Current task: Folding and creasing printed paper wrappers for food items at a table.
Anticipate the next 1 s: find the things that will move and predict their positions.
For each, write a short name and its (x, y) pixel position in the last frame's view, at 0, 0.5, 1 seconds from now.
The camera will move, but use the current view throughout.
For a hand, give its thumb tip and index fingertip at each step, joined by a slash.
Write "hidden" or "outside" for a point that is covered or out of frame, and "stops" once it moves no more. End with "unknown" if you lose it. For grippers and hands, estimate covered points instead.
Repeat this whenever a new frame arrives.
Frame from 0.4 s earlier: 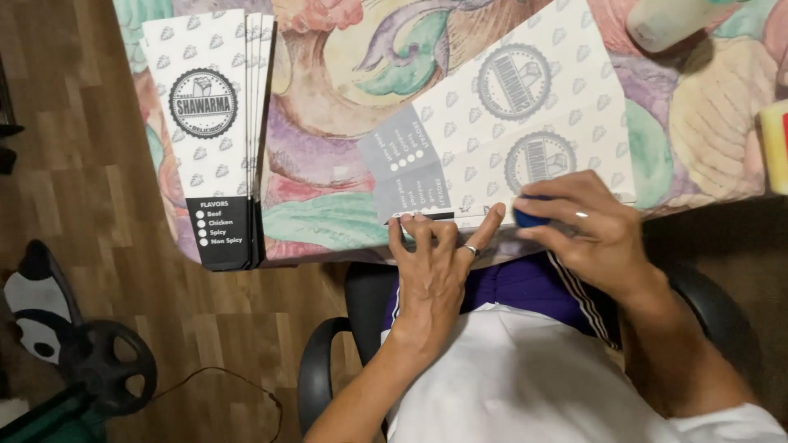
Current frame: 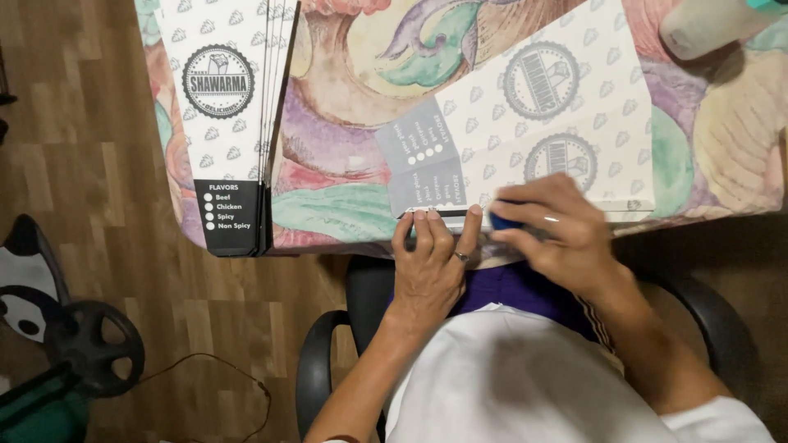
small round blue cap: (506, 218) (475, 220) (454, 216)
left hand: (450, 242)/(475, 209) (466, 246)/(463, 208) (474, 246)/(472, 208)
right hand: (498, 227)/(502, 208) (462, 229)/(465, 201) (452, 223)/(465, 180)

